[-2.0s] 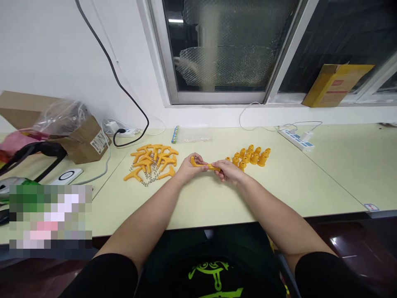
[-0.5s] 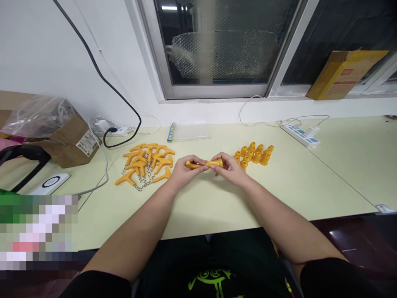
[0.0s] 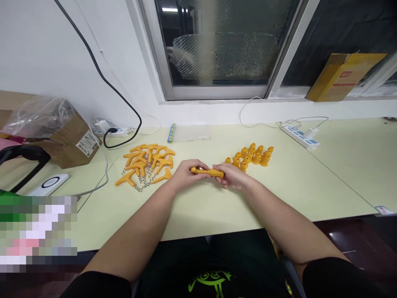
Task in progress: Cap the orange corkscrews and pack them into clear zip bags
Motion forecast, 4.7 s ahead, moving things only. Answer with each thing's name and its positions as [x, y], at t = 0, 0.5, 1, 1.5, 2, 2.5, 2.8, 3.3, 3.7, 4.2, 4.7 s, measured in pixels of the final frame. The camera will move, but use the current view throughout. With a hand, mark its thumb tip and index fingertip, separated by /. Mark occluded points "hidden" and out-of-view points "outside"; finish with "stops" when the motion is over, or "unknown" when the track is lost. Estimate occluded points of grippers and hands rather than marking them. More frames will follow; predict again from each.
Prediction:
orange T-handle corkscrew: [198, 171] [198, 167] [194, 161] [202, 160] stops
orange corkscrew cap: [216, 173] [215, 169] [208, 162] [205, 148] stops
orange T-handle corkscrew: [164, 162] [164, 162] [164, 162] [164, 162] [164, 162] [169, 163] [169, 162] [169, 155] [191, 169] [178, 167] [186, 159]
orange corkscrew cap: [228, 161] [228, 161] [228, 161] [228, 161] [227, 162] [223, 166] [224, 165] [220, 167] [220, 166] [221, 163] [219, 159]
orange T-handle corkscrew: [166, 175] [166, 175] [166, 175] [166, 175] [166, 175] [166, 175] [170, 175] [180, 171] [174, 171] [167, 170] [162, 170]
left hand: [210, 176]/[208, 170] [210, 172]/[207, 170] [200, 163]/[198, 161] [197, 170]/[203, 158] [168, 157]/[165, 153] [163, 169]/[173, 159] [165, 164]/[173, 159] [167, 147]/[169, 139] [194, 165]/[196, 162] [177, 159]/[179, 155] [192, 154]/[187, 154]
right hand: [210, 167]/[212, 173] [210, 164]/[213, 168] [210, 170]/[215, 162] [212, 181]/[209, 174] [222, 165]/[222, 154] [220, 171]/[218, 163] [219, 171]/[218, 160] [221, 166]/[215, 161] [218, 167]/[217, 159] [218, 163]/[221, 159] [219, 163]/[220, 158]

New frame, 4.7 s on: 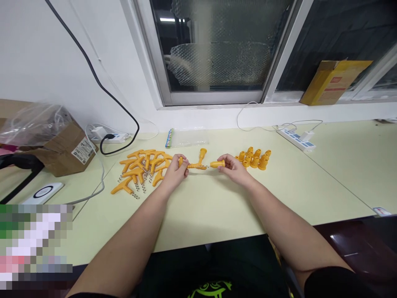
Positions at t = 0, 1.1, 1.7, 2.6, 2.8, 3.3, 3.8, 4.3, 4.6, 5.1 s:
orange T-handle corkscrew: [184, 165] [195, 171] [193, 170] [195, 171] [199, 174] [209, 174] [210, 167] stops
orange corkscrew cap: [218, 164] [212, 172] [213, 170] [210, 168] [212, 164] [212, 161] [211, 155] stops
orange T-handle corkscrew: [159, 176] [159, 176] [159, 176] [159, 176] [159, 176] [159, 176] [171, 176] [181, 175] [191, 173] [193, 177]
left hand: [190, 159]/[185, 160] [208, 175]/[194, 169] [206, 173]/[193, 169] [203, 170]/[194, 167] [204, 175]/[198, 170] [207, 177]/[207, 169] [178, 176]/[181, 169] [179, 180]/[185, 178] [196, 174]/[199, 173] [194, 163]/[193, 165]
right hand: [217, 168]/[218, 163] [212, 172]/[214, 173] [213, 174]/[212, 168] [213, 169]/[215, 163] [216, 162]/[218, 157] [210, 182]/[207, 178] [212, 180]/[208, 171] [215, 177]/[211, 173] [229, 160]/[226, 159] [234, 164]/[234, 164]

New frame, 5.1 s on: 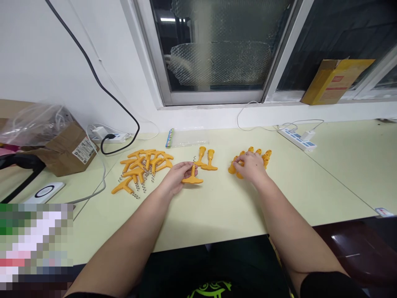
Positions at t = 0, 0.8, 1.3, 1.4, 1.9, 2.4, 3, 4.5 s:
orange T-handle corkscrew: [193, 177] [189, 167] [196, 168] [196, 170] [196, 174] [192, 172] [193, 168] [212, 165]
orange corkscrew cap: [233, 168] [226, 166] [218, 171] [218, 172] [216, 175] [212, 173] [210, 166] [212, 154]
left hand: [194, 163]/[193, 164] [199, 169]/[193, 159] [205, 171]/[198, 163] [206, 170]/[200, 166] [210, 178]/[197, 171] [206, 173]/[192, 170] [192, 170]/[194, 173] [179, 167]/[180, 160]
right hand: [234, 164]/[234, 164] [220, 168]/[216, 161] [213, 176]/[215, 170] [213, 176]/[214, 171] [209, 176]/[212, 178] [210, 178]/[212, 170] [216, 163]/[216, 168] [236, 158]/[236, 159]

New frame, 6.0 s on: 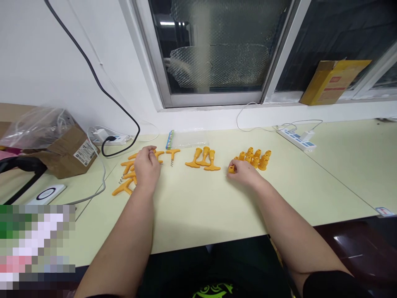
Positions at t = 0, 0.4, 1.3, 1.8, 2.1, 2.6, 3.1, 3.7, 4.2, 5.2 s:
orange T-handle corkscrew: [155, 155] [175, 160] [195, 171] [195, 173] [200, 177] [193, 171] [189, 167] [206, 174] [221, 173] [216, 170]
orange corkscrew cap: [233, 169] [225, 170] [215, 169] [215, 172] [217, 179] [213, 172] [209, 167] [214, 161] [219, 161] [216, 157]
orange T-handle corkscrew: [172, 154] [172, 154] [172, 154] [172, 154] [172, 154] [172, 154] [172, 154] [172, 154] [172, 154] [177, 162]
left hand: [152, 152]/[157, 149] [178, 153]/[172, 150] [198, 162]/[196, 162] [210, 177]/[197, 169] [211, 182]/[202, 176] [207, 171]/[193, 169] [199, 165]/[189, 166] [209, 176]/[206, 167] [205, 179]/[209, 171] [177, 169]/[178, 164]
right hand: [231, 175]/[231, 172] [225, 175]/[217, 168] [216, 175]/[214, 169] [212, 173]/[214, 174] [210, 170]/[209, 178] [213, 165]/[214, 174] [213, 167]/[214, 176] [209, 184]/[205, 173] [224, 179]/[220, 174] [222, 176]/[214, 168]

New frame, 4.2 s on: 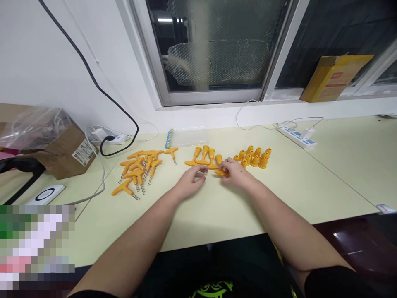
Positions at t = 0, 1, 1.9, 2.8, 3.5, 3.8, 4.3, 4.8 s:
orange T-handle corkscrew: [171, 152] [176, 162] hidden hidden [181, 162] [187, 164] [189, 165] [194, 170]
orange corkscrew cap: [236, 158] [236, 158] [231, 167] [230, 167] [226, 160] [223, 165] [220, 165] [214, 170]
left hand: [205, 178]/[209, 169] [176, 168]/[177, 163] [180, 172]/[185, 163] [185, 172]/[196, 162] [183, 155]/[184, 159] [188, 157]/[188, 162] [190, 159]/[190, 163] [196, 161]/[196, 167]
right hand: [224, 178]/[220, 172] [222, 175]/[214, 167] [226, 169]/[226, 161] [228, 169]/[226, 161] [221, 161]/[226, 159] [218, 166]/[224, 161] [220, 169]/[217, 162] [214, 174]/[213, 168]

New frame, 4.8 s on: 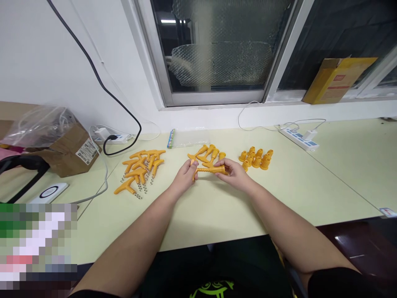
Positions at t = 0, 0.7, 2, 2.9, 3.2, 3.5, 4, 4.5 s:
orange T-handle corkscrew: [197, 170] [197, 174] [199, 181] [193, 174] [194, 170] [195, 173] [194, 169] [192, 168]
orange corkscrew cap: [217, 170] [219, 179] [217, 178] [215, 177] [215, 171] [213, 174] [212, 173] [217, 170]
left hand: [198, 161]/[198, 167] [213, 182]/[198, 175] [212, 186]/[209, 184] [206, 175]/[200, 177] [204, 164]/[196, 170] [204, 163]/[197, 169] [205, 165]/[196, 173] [202, 162]/[195, 166]
right hand: [216, 174]/[215, 168] [212, 172]/[212, 182] [212, 173]/[215, 180] [213, 173]/[215, 179] [213, 174]/[213, 173] [211, 179]/[211, 174] [213, 169]/[214, 175] [214, 175]/[212, 167]

